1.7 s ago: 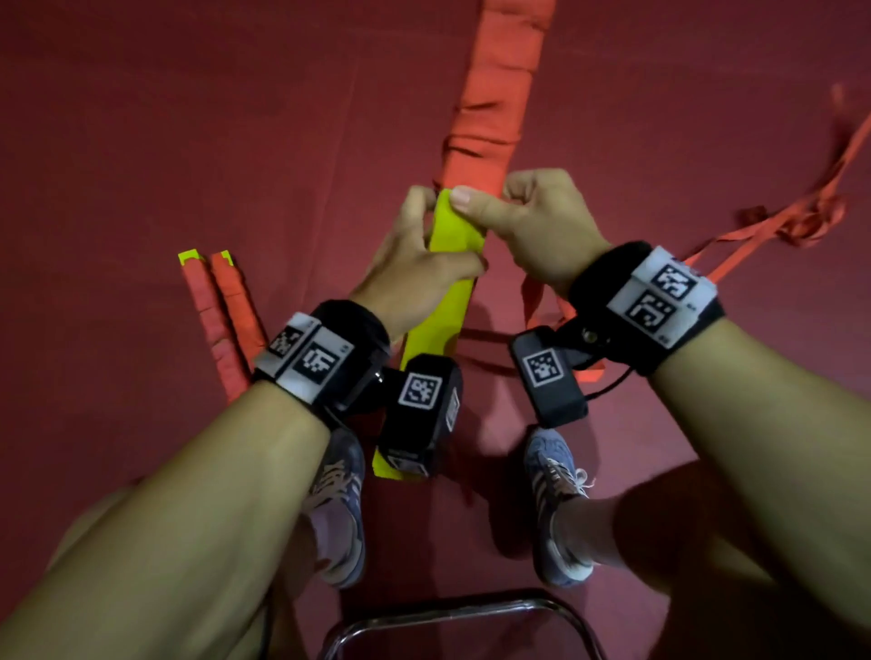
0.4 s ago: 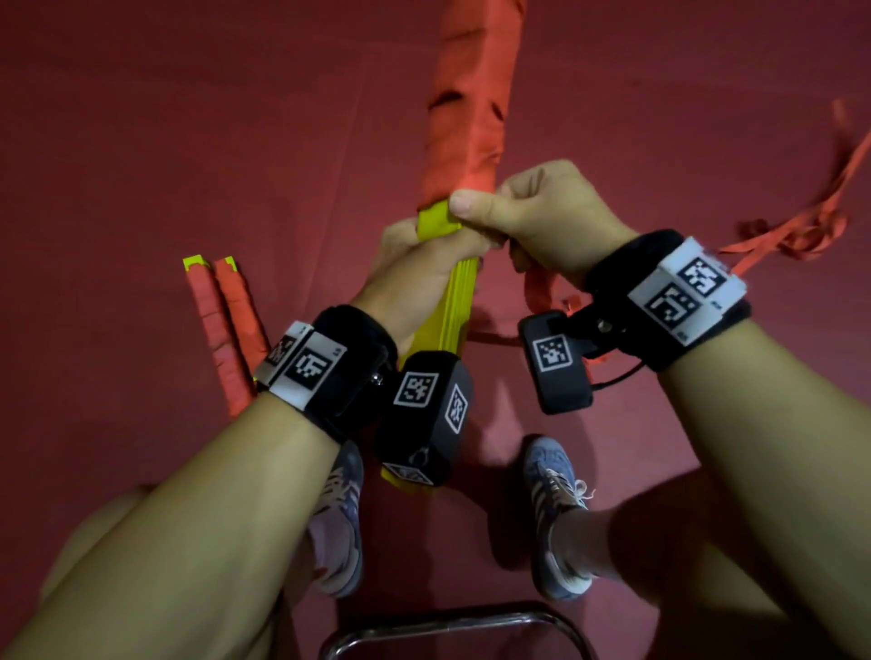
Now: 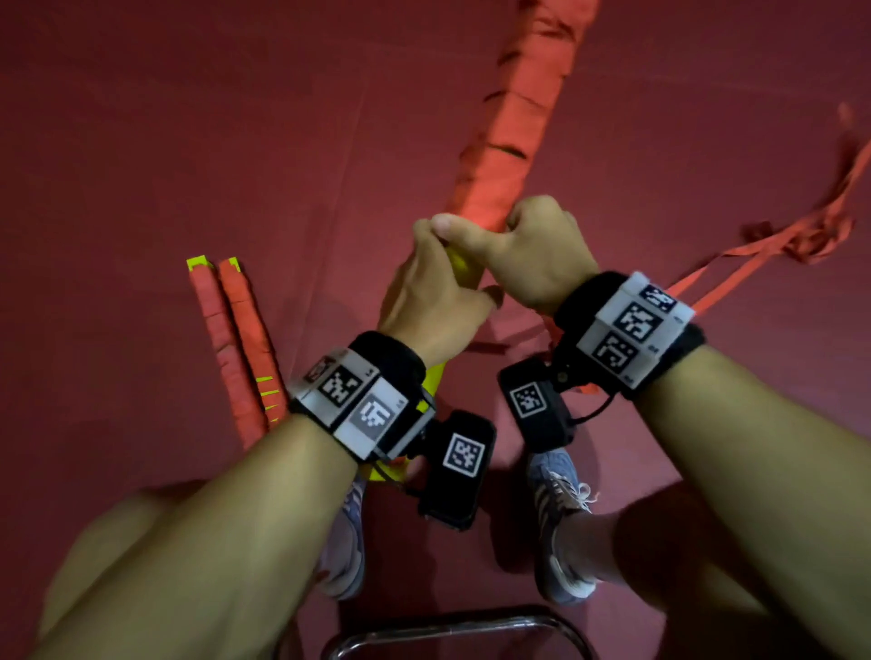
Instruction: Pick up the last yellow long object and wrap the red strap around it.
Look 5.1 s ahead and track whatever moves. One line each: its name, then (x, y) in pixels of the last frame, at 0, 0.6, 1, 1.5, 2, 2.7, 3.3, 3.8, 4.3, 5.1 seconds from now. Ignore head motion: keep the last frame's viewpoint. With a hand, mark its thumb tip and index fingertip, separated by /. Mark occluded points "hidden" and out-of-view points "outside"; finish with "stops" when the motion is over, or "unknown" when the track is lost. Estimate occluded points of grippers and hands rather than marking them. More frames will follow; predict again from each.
long yellow slat bundle: (474, 225) (458, 234) (460, 232) (468, 240) (457, 219) (472, 232) (471, 223) (446, 224) (484, 226) (445, 228)
red strap: (551, 324) (539, 299) (536, 327) (557, 305) (543, 319) (579, 309) (559, 309) (571, 313) (561, 313) (563, 318)
left hand: (494, 285)/(452, 244) (486, 291)/(475, 283) (493, 277)/(476, 259) (502, 286)/(484, 296) (486, 246)/(467, 240) (508, 276)/(498, 284) (508, 259)/(506, 246) (485, 266)/(473, 278) (516, 281)/(516, 262) (486, 262)/(464, 270)
right hand: (437, 215)/(510, 252) (445, 223)/(487, 258) (437, 209)/(474, 254) (440, 214)/(485, 248) (419, 208)/(474, 247) (471, 219)/(509, 263) (465, 191)/(505, 245) (457, 226)/(502, 270) (456, 214)/(471, 251) (433, 208)/(489, 261)

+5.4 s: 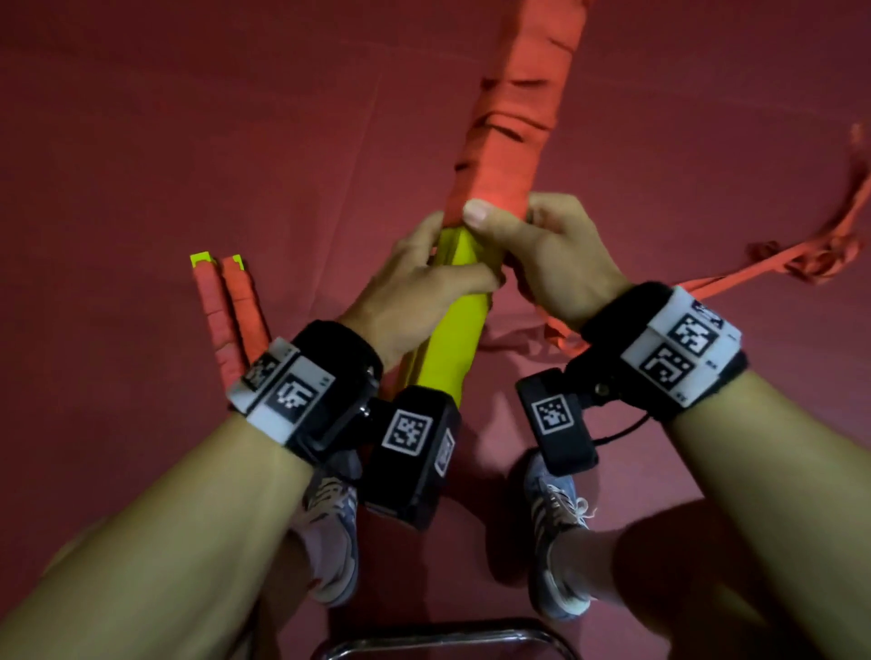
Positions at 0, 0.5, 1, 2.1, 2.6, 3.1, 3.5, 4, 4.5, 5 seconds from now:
long yellow slat bundle: (472, 238) (438, 242) (459, 248) (460, 244) (446, 235) (452, 243) (433, 251) (448, 233) (458, 229) (473, 227)
red strap: (558, 331) (568, 331) (545, 328) (533, 334) (562, 337) (535, 320) (549, 324) (519, 325) (524, 335) (520, 319)
left hand: (508, 283)/(500, 247) (461, 279)/(440, 241) (498, 280)/(443, 239) (492, 286)/(497, 282) (464, 263)/(439, 247) (502, 300)/(498, 308) (453, 293)/(433, 306) (477, 284)/(450, 240) (461, 273)/(439, 231) (480, 260)/(455, 226)
right hand: (462, 203)/(499, 254) (450, 221)/(478, 281) (438, 214)/(470, 260) (435, 234)/(465, 263) (423, 234)/(486, 285) (450, 220)/(469, 278) (432, 242)/(472, 287) (450, 204)/(489, 246) (436, 204)/(480, 278) (466, 216)/(487, 248)

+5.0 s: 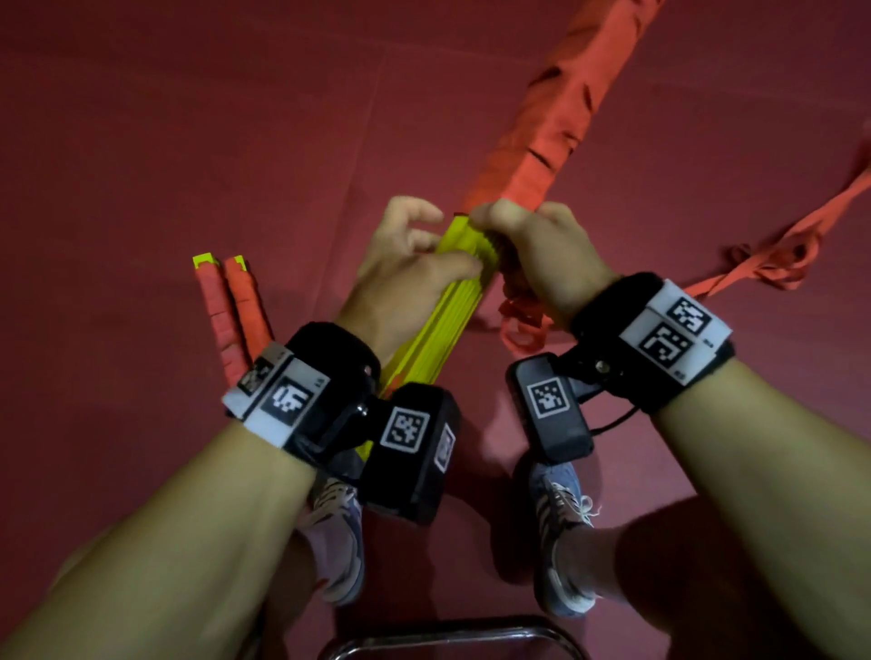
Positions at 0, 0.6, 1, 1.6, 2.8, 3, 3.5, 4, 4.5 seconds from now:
long yellow slat bundle: (476, 229) (435, 244) (443, 234) (480, 243) (468, 237) (481, 239) (477, 243) (483, 230) (475, 249)
red strap: (525, 321) (543, 319) (531, 311) (677, 281) (565, 327) (574, 318) (584, 322) (679, 279) (552, 317)
left hand: (484, 262)/(458, 228) (471, 287)/(440, 301) (489, 281)/(471, 273) (488, 296)/(468, 261) (481, 287)/(453, 260) (517, 285)/(499, 271) (500, 301)/(488, 301) (487, 282)/(460, 239) (510, 310)/(501, 304)
right hand: (470, 218)/(492, 249) (439, 236)/(479, 273) (448, 213)/(483, 246) (456, 220)/(494, 273) (453, 216)/(494, 268) (472, 223)/(506, 263) (461, 231)/(503, 277) (456, 216)/(499, 275) (468, 233)/(499, 269)

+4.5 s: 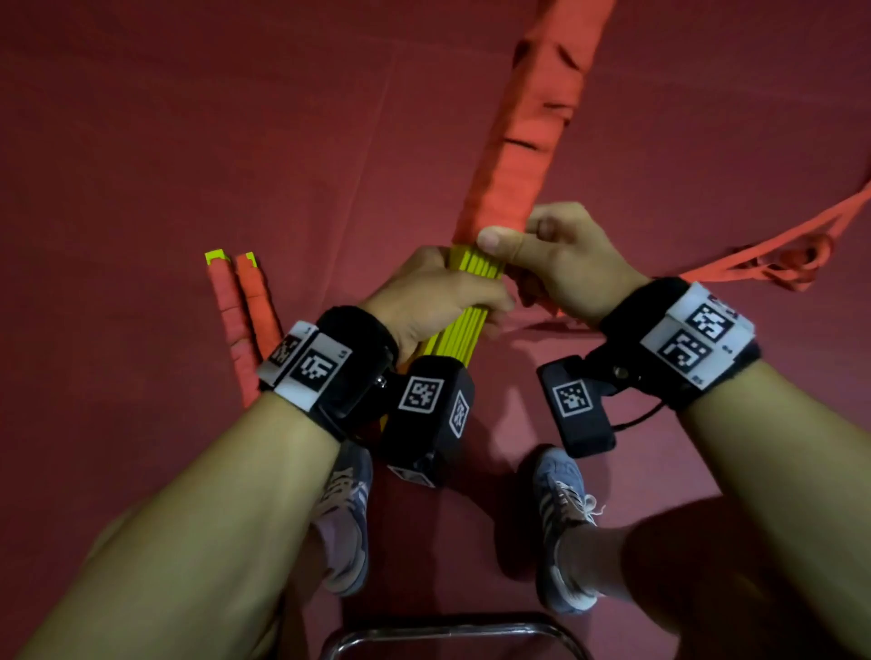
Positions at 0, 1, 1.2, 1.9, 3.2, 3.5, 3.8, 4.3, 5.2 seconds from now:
long yellow slat bundle: (480, 245) (473, 238) (462, 233) (501, 232) (488, 226) (505, 232) stops
red strap: (555, 313) (551, 311) (570, 324) (551, 309) (694, 283) (560, 311) (571, 305) (568, 329) (555, 340)
left hand: (514, 306)/(505, 300) (507, 290)/(510, 292) (486, 287)/(472, 289) (529, 295)/(517, 300) (504, 275)/(468, 242) (532, 295)/(526, 289) (518, 286)/(493, 296) (508, 278)/(470, 258) (475, 294)/(456, 266)
right hand: (473, 229)/(504, 265) (460, 212)/(498, 266) (457, 224)/(507, 275) (485, 208)/(504, 250) (458, 212)/(511, 274) (482, 197)/(512, 262) (471, 192)/(514, 265) (479, 207)/(517, 261) (464, 214)/(480, 274)

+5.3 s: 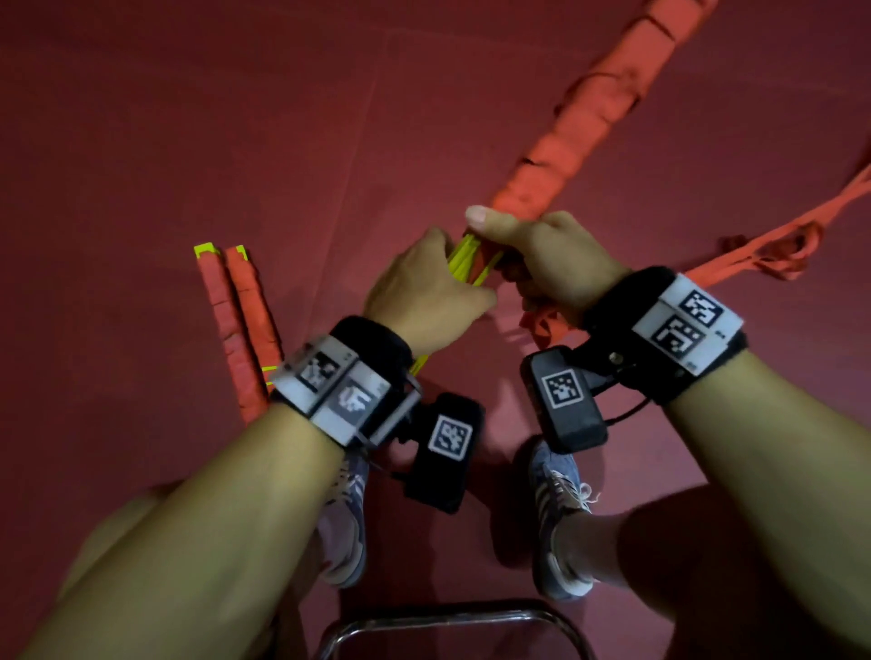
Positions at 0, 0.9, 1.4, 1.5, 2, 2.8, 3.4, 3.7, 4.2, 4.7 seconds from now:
long yellow slat bundle: (501, 218) (480, 222) (484, 231) (483, 226) (491, 220) (454, 164) (464, 173) (427, 162) (389, 163) (336, 140)
red strap: (544, 324) (550, 317) (560, 304) (563, 304) (561, 318) (530, 280) (516, 278) (506, 268) (464, 214) (478, 205)
left hand: (493, 292)/(468, 277) (491, 264)/(450, 254) (515, 293)/(487, 294) (507, 290)/(470, 291) (502, 261)/(474, 248) (482, 219)/(466, 234) (483, 255)/(491, 254) (447, 239)/(451, 231) (413, 228)/(400, 201) (374, 189)/(353, 177)
right hand: (468, 208)/(479, 261) (458, 201)/(491, 248) (463, 225)/(506, 272) (464, 224)/(507, 274) (467, 211)/(497, 253) (433, 147)/(491, 212) (451, 161)/(486, 222) (440, 138)/(448, 214) (457, 235)/(463, 218) (503, 207)/(508, 222)

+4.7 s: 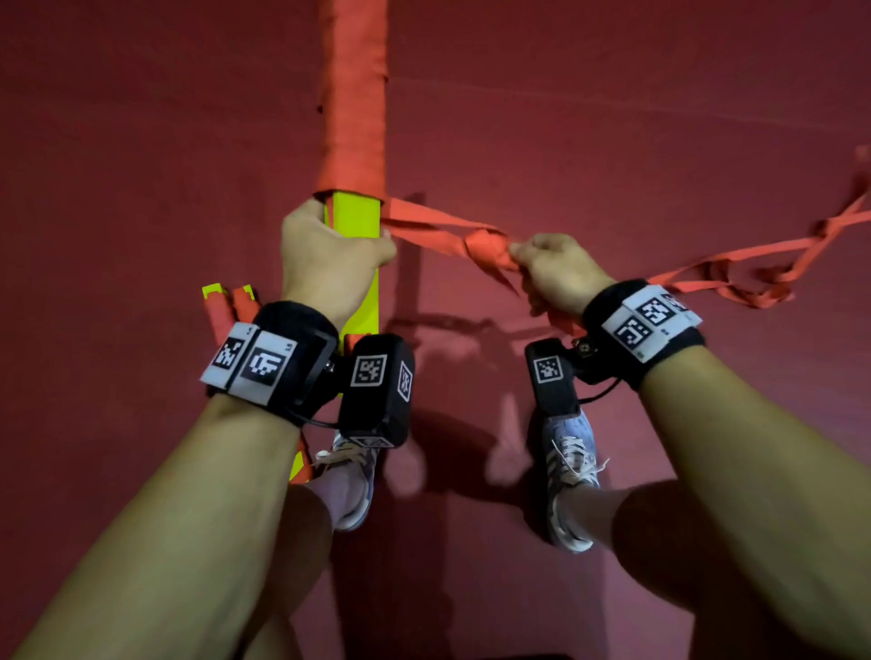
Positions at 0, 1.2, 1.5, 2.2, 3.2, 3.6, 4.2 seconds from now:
long yellow slat bundle: (354, 193) (455, 199) (460, 239) hidden hidden hidden hidden
red strap: (490, 249) (499, 260) (487, 326) hidden hidden hidden hidden
left hand: (391, 238)/(370, 227) (473, 265)/(469, 229) (488, 317)/(475, 280) unknown
right hand: (515, 250)/(521, 265) (454, 294)/(455, 262) (470, 371)/(493, 387) unknown

